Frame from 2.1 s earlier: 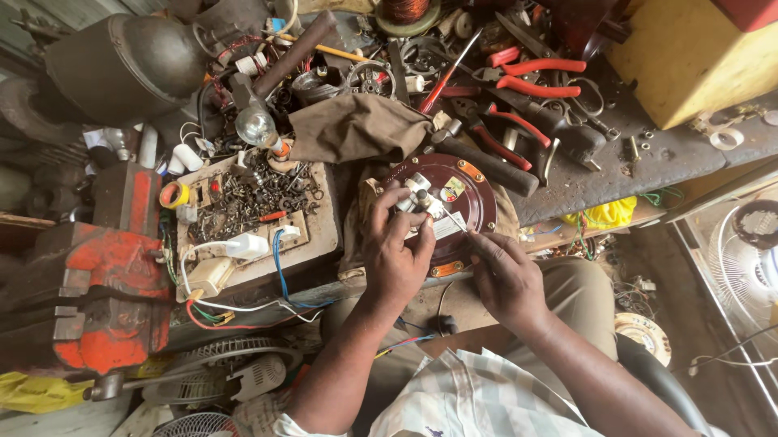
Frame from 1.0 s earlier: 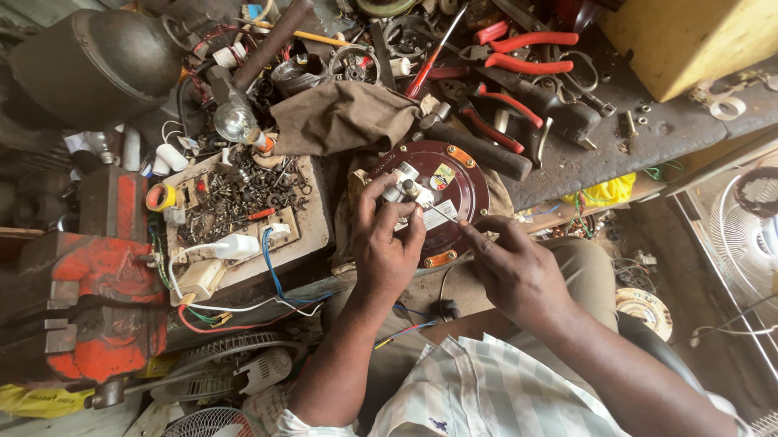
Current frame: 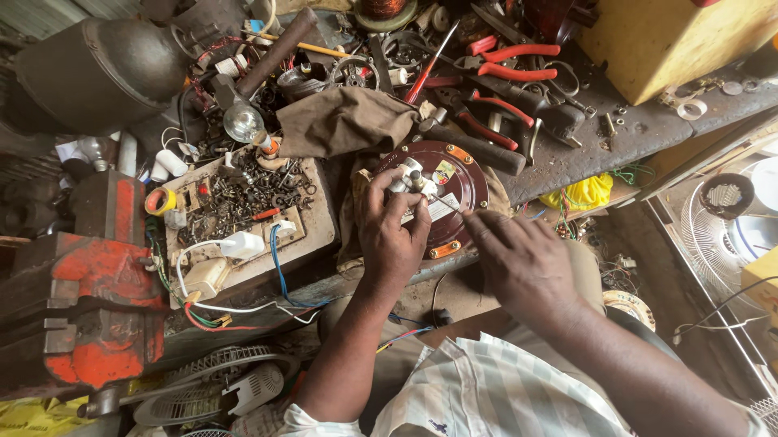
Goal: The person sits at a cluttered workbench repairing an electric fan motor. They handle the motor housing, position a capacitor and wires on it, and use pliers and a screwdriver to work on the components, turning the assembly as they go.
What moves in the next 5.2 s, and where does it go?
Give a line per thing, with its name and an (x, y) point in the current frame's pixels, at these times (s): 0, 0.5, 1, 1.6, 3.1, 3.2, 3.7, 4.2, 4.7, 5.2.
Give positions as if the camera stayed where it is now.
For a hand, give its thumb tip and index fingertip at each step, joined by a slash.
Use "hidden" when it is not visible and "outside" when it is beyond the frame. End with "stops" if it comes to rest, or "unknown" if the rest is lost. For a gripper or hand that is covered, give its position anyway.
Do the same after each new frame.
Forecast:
green-handled screwdriver: (463, 215) (476, 214) (478, 211) (478, 213) hidden hidden hidden hidden (720, 416) (694, 434)
left hand: (424, 206)/(417, 202) (424, 202)/(416, 199) (426, 199)/(418, 197) (425, 201)/(419, 198) (399, 266)/(385, 256) (396, 257)/(382, 244) (409, 230)/(379, 211) (411, 280)/(376, 249) (398, 289)/(365, 258) (390, 296)/(360, 266)
right hand: (484, 255)/(467, 213) (482, 226)/(485, 214) (483, 222)/(489, 207) (483, 226)/(490, 210) (660, 334)/(669, 328) (664, 331)/(673, 326) (645, 261)/(662, 257) (645, 333)/(653, 334) (714, 400)/(729, 392) (691, 411)/(701, 409)

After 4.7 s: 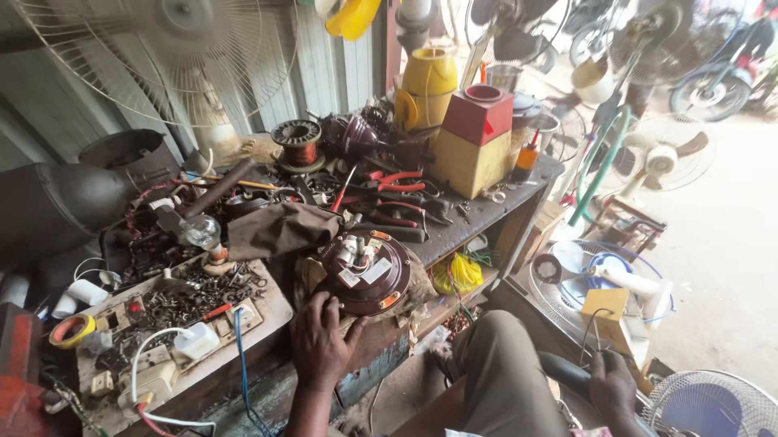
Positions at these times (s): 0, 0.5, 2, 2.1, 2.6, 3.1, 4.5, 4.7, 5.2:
green-handled screwdriver: (599, 348) (590, 354) (410, 263) (409, 268) (414, 268) (413, 266) stops
left hand: (366, 315)/(334, 295) (360, 323)/(329, 305) (374, 258)/(365, 254) stops
right hand: (590, 336)/(596, 332) (579, 335)/(585, 338) (415, 269)/(418, 257) (413, 273)/(417, 262) (418, 272)/(422, 264) (416, 272)/(421, 263) stops

